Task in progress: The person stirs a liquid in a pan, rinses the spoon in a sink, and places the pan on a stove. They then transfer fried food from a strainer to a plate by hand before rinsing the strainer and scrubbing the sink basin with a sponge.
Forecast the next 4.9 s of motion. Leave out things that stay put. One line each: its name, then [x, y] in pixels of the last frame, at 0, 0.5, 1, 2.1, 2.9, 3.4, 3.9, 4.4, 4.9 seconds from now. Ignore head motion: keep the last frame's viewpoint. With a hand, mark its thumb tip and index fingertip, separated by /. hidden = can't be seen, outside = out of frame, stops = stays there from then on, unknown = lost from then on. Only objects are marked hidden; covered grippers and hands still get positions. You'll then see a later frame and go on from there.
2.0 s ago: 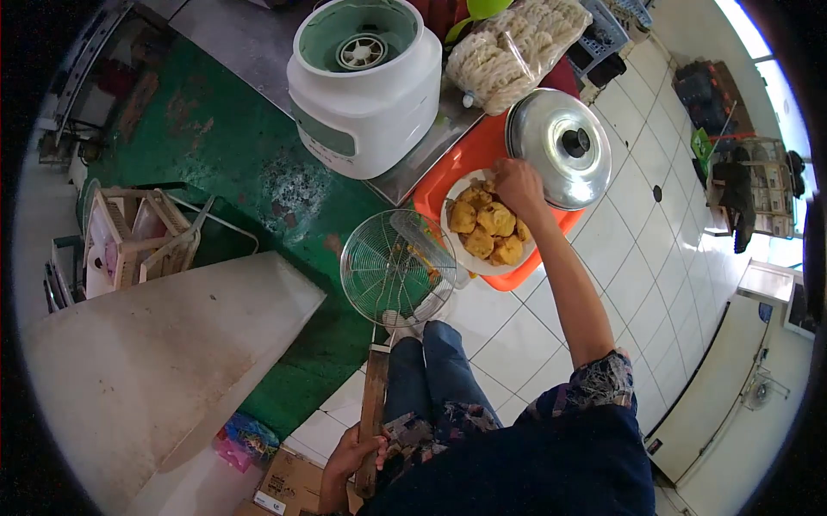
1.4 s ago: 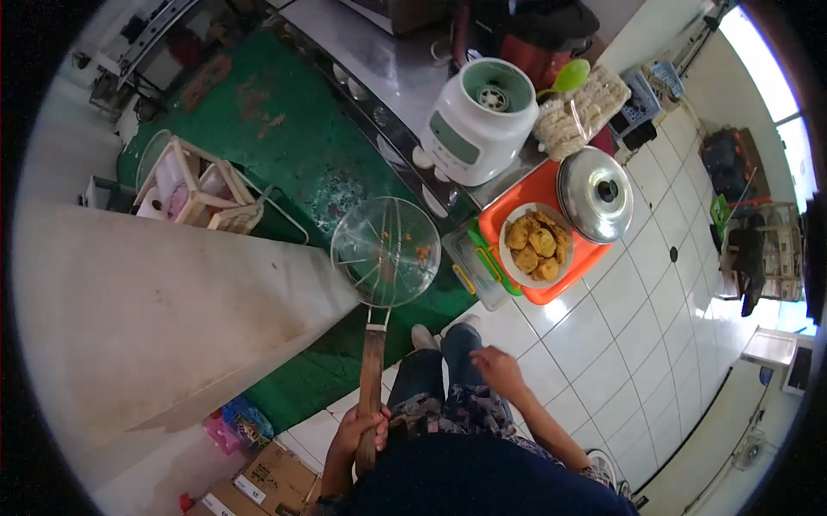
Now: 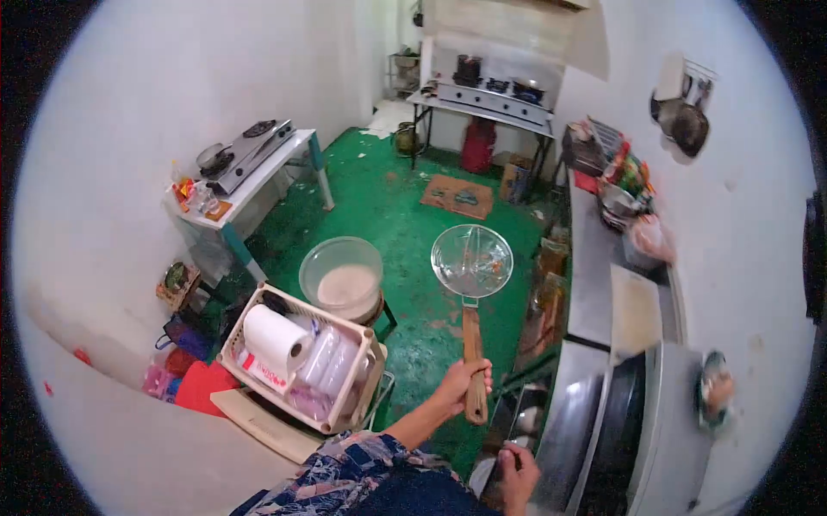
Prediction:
wire strainer with wooden handle: [472, 284] [441, 163] [403, 112] [364, 62] [390, 47] [413, 42] [436, 55] stops
left hand: [486, 356]/[488, 360] [464, 207]/[466, 210] [417, 131]/[419, 134] [363, 69]/[364, 71] [390, 52]/[391, 55] [413, 46]/[415, 49] stops
right hand: [505, 451]/[506, 444] [534, 239]/[533, 239] [464, 177]/[465, 178] [376, 103]/[376, 104] [390, 53]/[387, 56] [409, 45]/[411, 46] [431, 61]/[435, 60] stops

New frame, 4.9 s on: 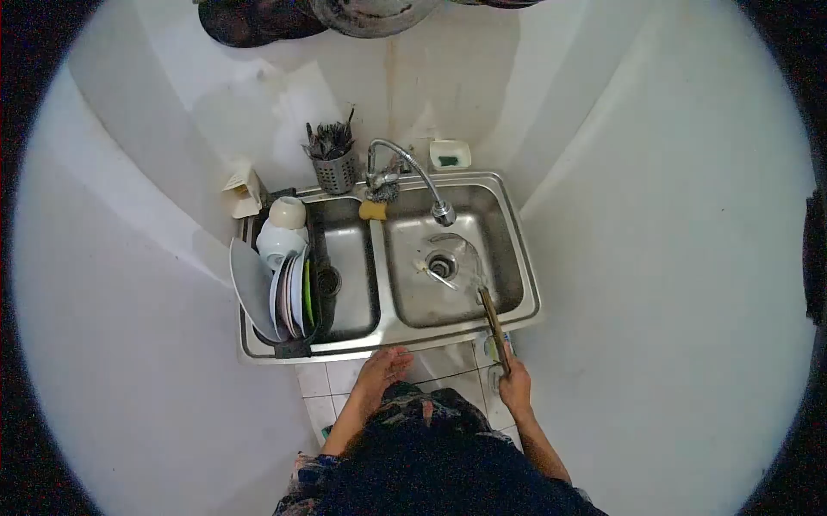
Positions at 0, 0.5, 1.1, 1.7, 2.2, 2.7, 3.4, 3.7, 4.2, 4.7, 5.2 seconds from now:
wire strainer with wooden handle: [470, 273] [486, 275] [567, 300] [561, 432] outside outside outside [712, 512] [720, 479] stops
left hand: [394, 348]/[404, 347] [400, 345]/[411, 345] [445, 363]/[451, 363] [535, 404]/[526, 409] outside outside outside outside [659, 512]/[657, 509] stops
right hand: [508, 373]/[508, 340] [507, 389]/[509, 367] [551, 435]/[540, 420] [453, 502]/[465, 484] [514, 511]/[520, 512] outside outside outside [712, 488]/[721, 480] [715, 480]/[724, 470] [727, 483]/[734, 478]

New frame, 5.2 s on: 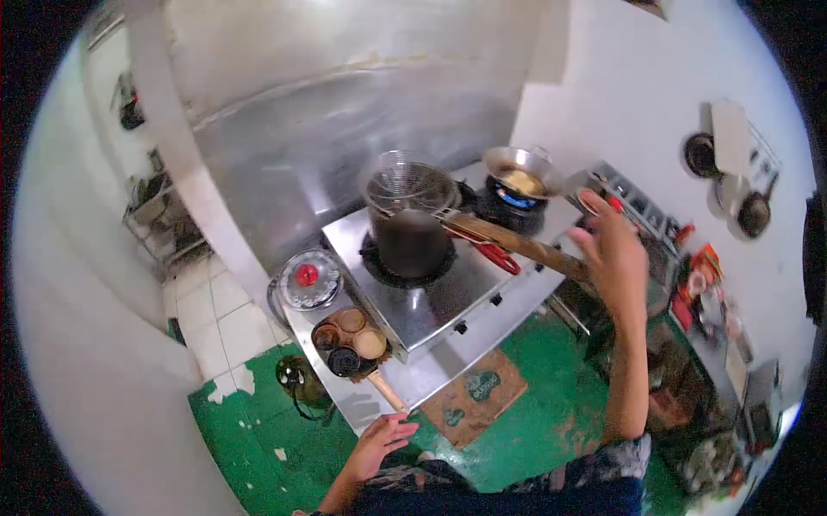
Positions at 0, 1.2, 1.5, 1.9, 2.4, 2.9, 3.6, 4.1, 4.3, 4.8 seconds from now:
left hand: [390, 414]/[405, 412] [135, 315]/[144, 313] [121, 230]/[128, 228] [137, 195]/[144, 194] [155, 173]/[160, 173] [162, 172]/[166, 173] [163, 174]/[167, 175] [162, 175]/[167, 176] [168, 172]/[173, 172] [184, 170]/[189, 170]
right hand: [579, 228]/[596, 196] [178, 282]/[181, 276] [131, 209]/[132, 205] [156, 180]/[157, 179] [174, 143]/[175, 143] [172, 162]/[170, 158] [184, 173]/[185, 176] [182, 169]/[182, 172] stops

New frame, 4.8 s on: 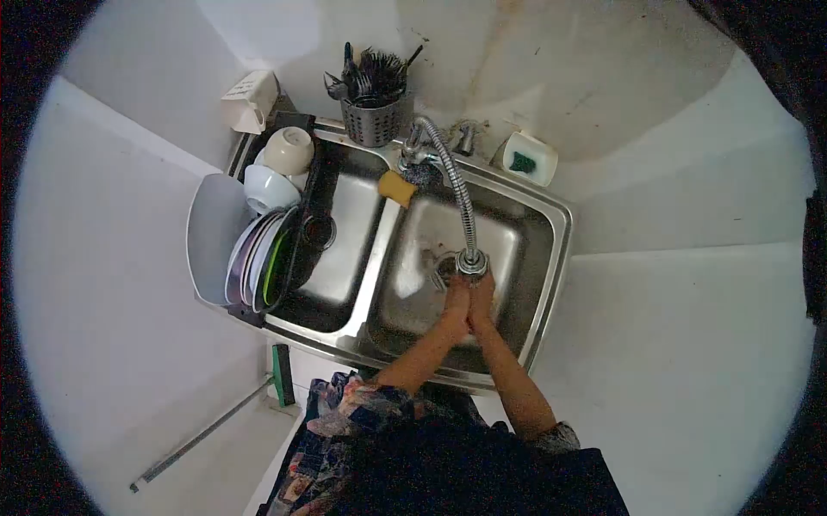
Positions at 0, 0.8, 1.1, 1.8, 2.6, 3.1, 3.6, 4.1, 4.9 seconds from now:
metal spoon: [435, 292] [433, 318] [457, 313] [439, 315] [438, 305] [428, 306] [428, 300] hidden hidden
green and yellow scouring sponge: [522, 163] [522, 163] [522, 163] [515, 166] [482, 288] [442, 292] hidden hidden [518, 243]
left hand: [461, 271]/[475, 277] [436, 296]/[445, 304] [456, 301]/[464, 310] [442, 314]/[446, 320] [440, 315]/[443, 315] [421, 319]/[424, 314] [423, 305]/[426, 312] [419, 310]/[412, 311] [412, 312]/[413, 303]
right hand: [467, 263]/[469, 255] [437, 311]/[438, 302] [475, 300]/[471, 297] [509, 155]/[516, 145] [490, 285]/[485, 278] [443, 292]/[441, 282] [443, 273]/[431, 277] [417, 288]/[426, 283] [518, 237]/[515, 238]

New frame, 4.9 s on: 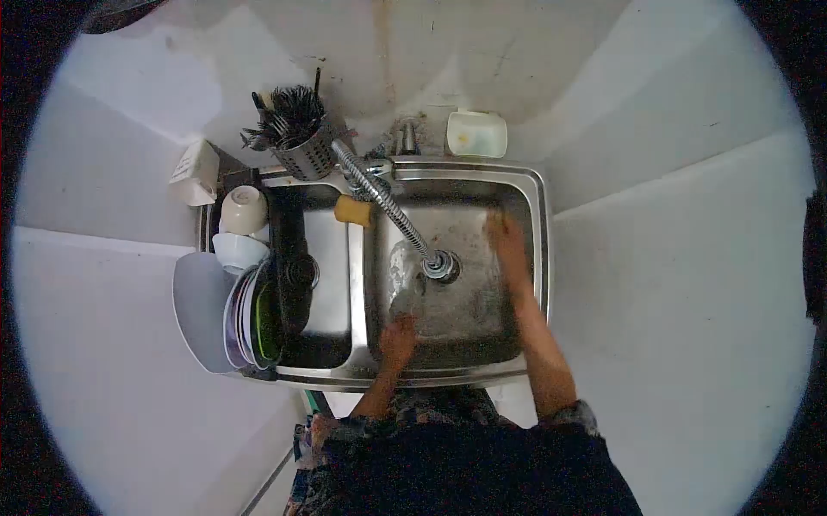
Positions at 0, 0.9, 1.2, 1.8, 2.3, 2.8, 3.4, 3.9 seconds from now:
metal spoon: hidden [438, 305] [455, 287] [429, 308] [423, 313] [424, 312] [404, 305] [458, 292]
green and yellow scouring sponge: [495, 222] [457, 134] stops
left hand: [412, 323]/[410, 314] [436, 313]/[432, 313] [455, 287]/[451, 289] [425, 294]/[430, 296] [417, 301]/[422, 301] [419, 300]/[424, 303] [403, 297]/[405, 295] [451, 285]/[447, 274]
right hand: [489, 217]/[489, 219] [448, 287]/[455, 272] [461, 286]/[465, 273] [485, 232]/[475, 219] [488, 223]/[477, 217] [460, 265]/[446, 261] [458, 298]/[450, 295] [456, 283]/[456, 278]

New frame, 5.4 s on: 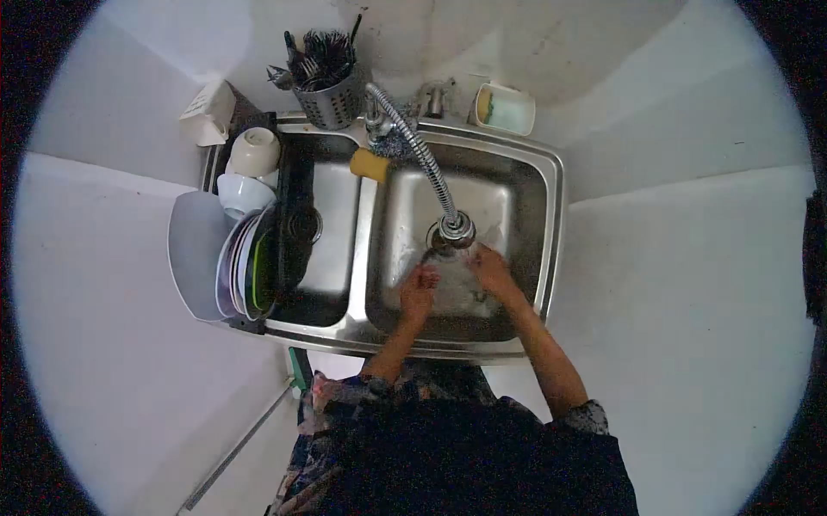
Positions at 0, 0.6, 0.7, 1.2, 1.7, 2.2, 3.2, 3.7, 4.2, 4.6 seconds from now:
metal spoon: [432, 255] [495, 235] [515, 189] [280, 36] [273, 38] [298, 49] hidden hidden hidden hidden
yellow sponge: [370, 165] [370, 165] [370, 165] [370, 165] [370, 165] [370, 165] [370, 165] [370, 165] [369, 170] [416, 256]
left hand: [423, 266]/[428, 262] [462, 264]/[459, 264] [446, 269]/[446, 270] [424, 281]/[416, 273] [398, 246]/[395, 242] [307, 75]/[293, 56] [292, 87]/[289, 64] [280, 99]/[258, 71] [360, 165]/[355, 158] [403, 255]/[392, 253]
right hand: [465, 259]/[469, 253] [528, 217]/[524, 213] [561, 175]/[559, 168] [287, 11]/[294, 4] [275, 21]/[278, 16] [339, 43]/[316, 27] [296, 62]/[303, 28] [427, 29]/[426, 30] [483, 254]/[480, 253] [430, 265]/[421, 259]

